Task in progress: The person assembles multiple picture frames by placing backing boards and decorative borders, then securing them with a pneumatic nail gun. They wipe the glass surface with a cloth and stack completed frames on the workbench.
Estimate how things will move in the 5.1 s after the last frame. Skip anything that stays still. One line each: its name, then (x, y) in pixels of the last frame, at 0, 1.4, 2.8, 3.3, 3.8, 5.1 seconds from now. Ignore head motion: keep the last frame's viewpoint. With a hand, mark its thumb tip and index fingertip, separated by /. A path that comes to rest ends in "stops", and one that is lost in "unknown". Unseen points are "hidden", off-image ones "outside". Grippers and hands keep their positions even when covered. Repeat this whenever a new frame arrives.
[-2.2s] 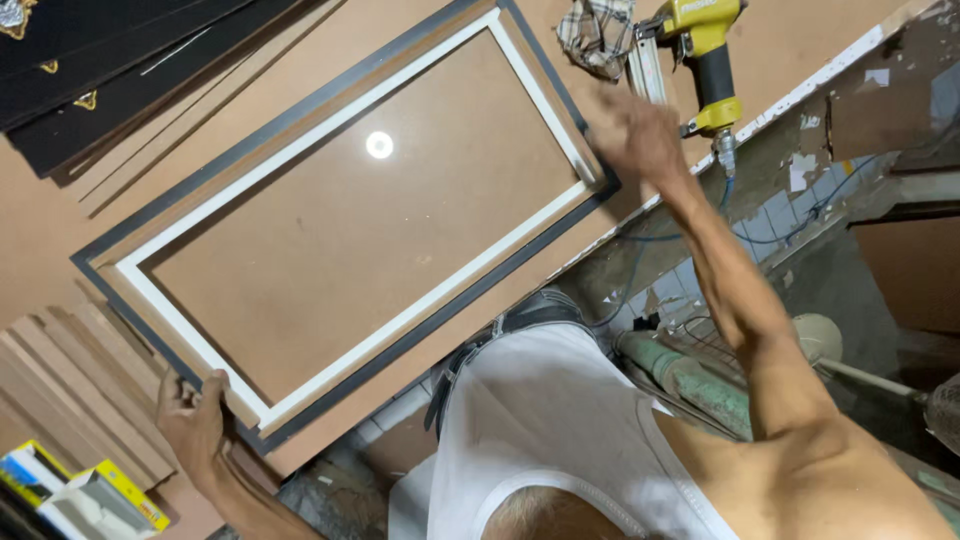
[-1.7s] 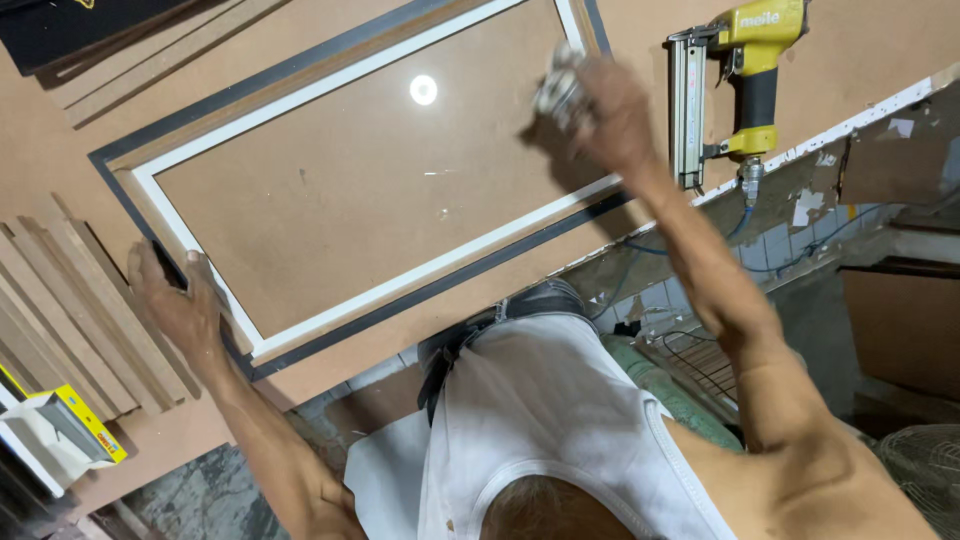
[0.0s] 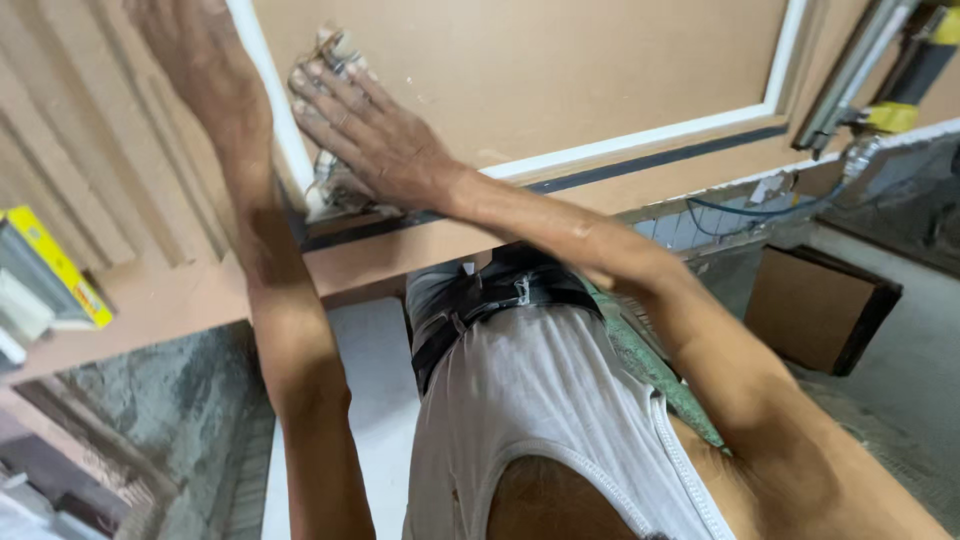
plaid cloth: (338, 127) outside outside stops
left hand: outside (205, 19)/outside outside outside outside unknown
right hand: (348, 187)/(328, 112) (614, 17)/outside unknown

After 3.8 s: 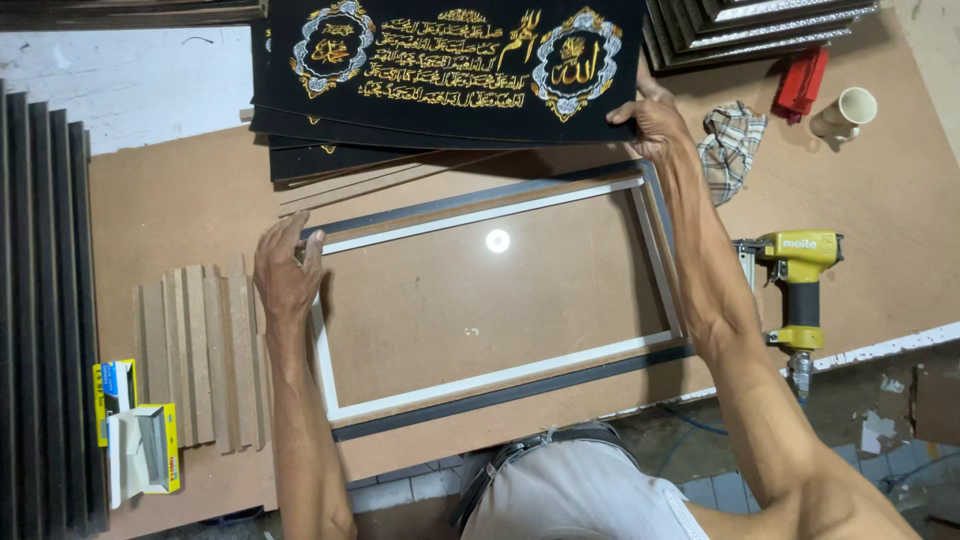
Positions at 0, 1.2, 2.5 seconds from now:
black and gold calligraphy board: (453, 63) (465, 60) (471, 304)
left hand: (318, 236)/(303, 211) (157, 69)/(201, 82) (317, 339)/(289, 305)

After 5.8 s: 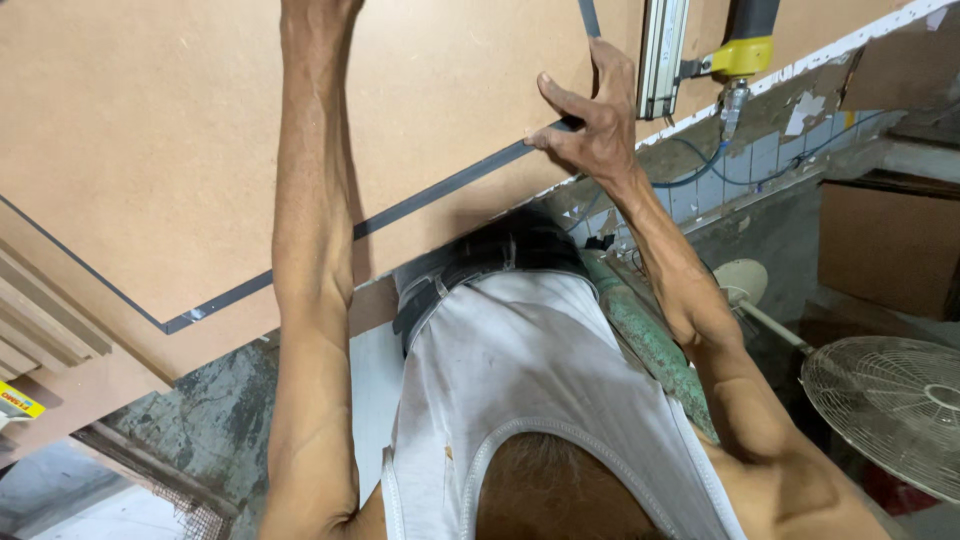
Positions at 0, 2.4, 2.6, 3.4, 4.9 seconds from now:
black and gold calligraphy board: (285, 90) (344, 108) stops
yellow pneumatic nail gun: (735, 30) (697, 97) (693, 94) (690, 3) outside
right hand: (528, 147)/(542, 89) (744, 162)/(735, 80) (747, 159)/(731, 97) (762, 92)/(744, 20) outside

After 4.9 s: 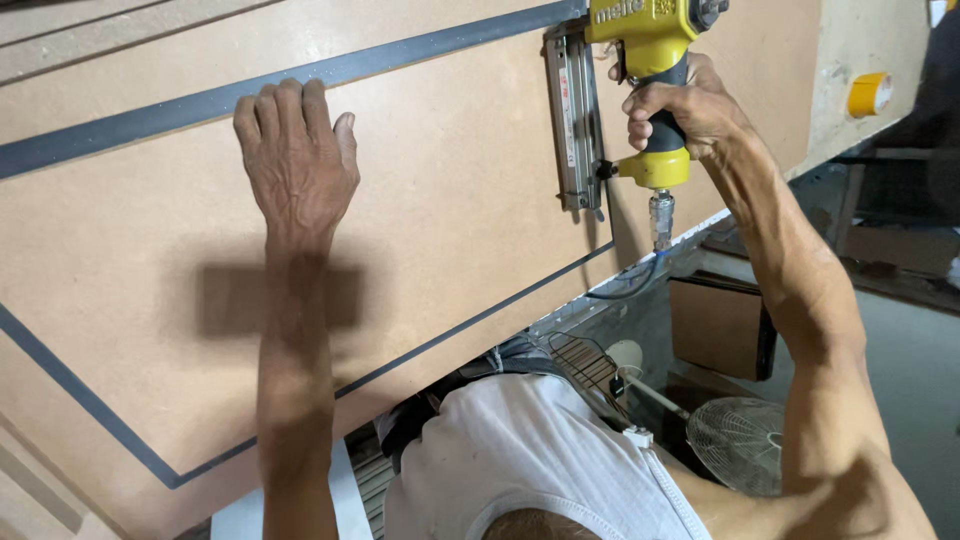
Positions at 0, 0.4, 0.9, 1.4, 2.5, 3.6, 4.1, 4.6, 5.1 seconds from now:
yellow pneumatic nail gun: (642, 67) (653, 64) (637, 69) (527, 88) (454, 92) (271, 107) (172, 189) (152, 206) (256, 316)
left hand: (347, 124)/(312, 87) (363, 113)/(332, 112) (369, 111)/(344, 108) (373, 101)/(359, 94) (326, 100)/(296, 63) (265, 156)/(183, 108) (231, 264)/(128, 240) (226, 259)/(150, 236) (260, 368)/(200, 356)
right hand: (638, 112)/(619, 74) (645, 115)/(631, 81) (630, 134)/(611, 95) (529, 163)/(504, 119) (470, 171)/(439, 127) (313, 207)/(282, 153) (245, 276)/(214, 234) (231, 286)/(187, 245) (319, 382)/(276, 341)

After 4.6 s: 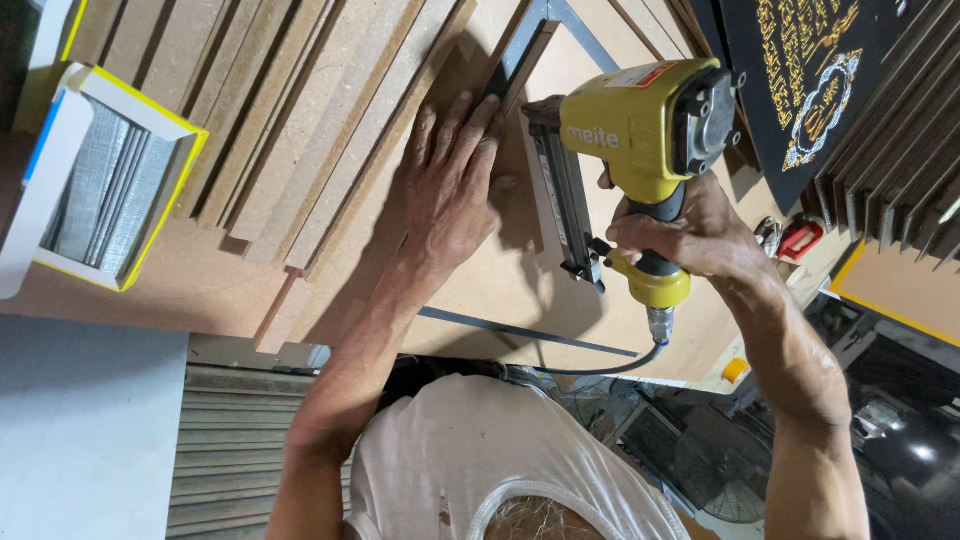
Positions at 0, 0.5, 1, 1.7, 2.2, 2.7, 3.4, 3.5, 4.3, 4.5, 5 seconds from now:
yellow pneumatic nail gun: (642, 162) (578, 253) (588, 288) (543, 343) (585, 370) (579, 383) (589, 390) (593, 394) (641, 395) (643, 393) (644, 401)
left hand: (493, 178)/(495, 125) (450, 268)/(438, 226) (453, 248)/(446, 216) (427, 276)/(458, 271) (463, 287)/(491, 270) (502, 311)/(536, 299) (510, 307)/(546, 299) (513, 314)/(546, 299) (579, 332)/(602, 322) stops
right hand: (620, 235)/(611, 189) (572, 326)/(550, 275) (579, 359)/(568, 318) (530, 399)/(529, 386) (565, 415)/(568, 401) (560, 423)/(555, 398) (561, 430)/(563, 395) (566, 433)/(569, 398) (617, 429)/(617, 400) stops

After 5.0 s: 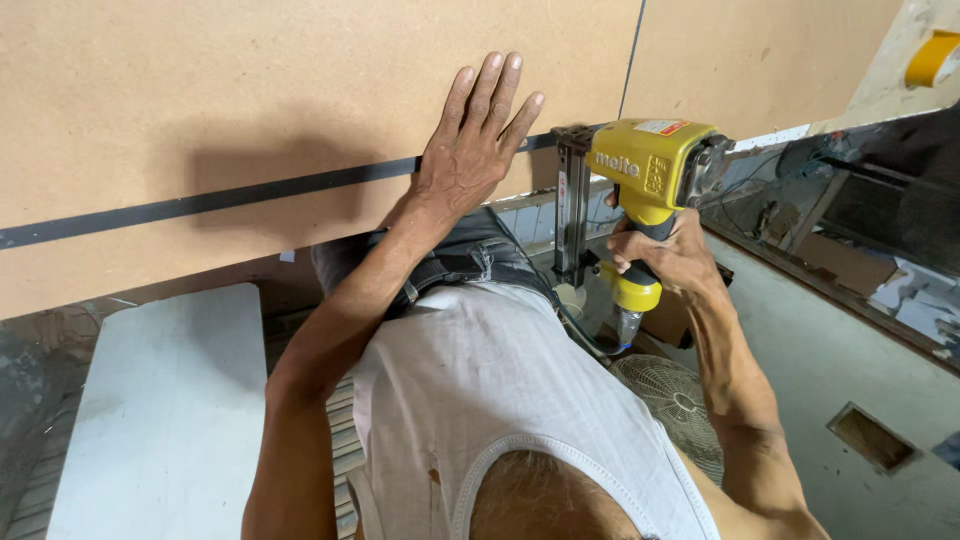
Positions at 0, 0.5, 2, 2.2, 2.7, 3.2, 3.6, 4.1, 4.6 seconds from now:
silver picture frame with glass: (300, 60) (300, 60) outside (686, 37) (686, 56) (760, 27) (716, 24) (715, 35) (736, 36)
black and gold calligraphy board: (300, 60) (300, 60) outside (674, 67) (690, 57) (760, 27) (713, 28) (716, 38) (736, 36)
yellow pneumatic nail gun: (645, 187) (663, 191) hidden (793, 50) stops
left hand: (508, 132)/(536, 89) (508, 139)/(539, 95) (345, 43)/outside (561, 61)/outside (649, 162)/(623, 95) outside outside outside outside
right hand: (617, 252)/(612, 206) (639, 253)/(634, 210) (883, 101)/(838, 93) (943, 129)/(947, 89) (835, 208)/(837, 172) (937, 44)/outside (876, 50)/(920, 21) (805, 104)/(825, 52) (776, 7)/outside

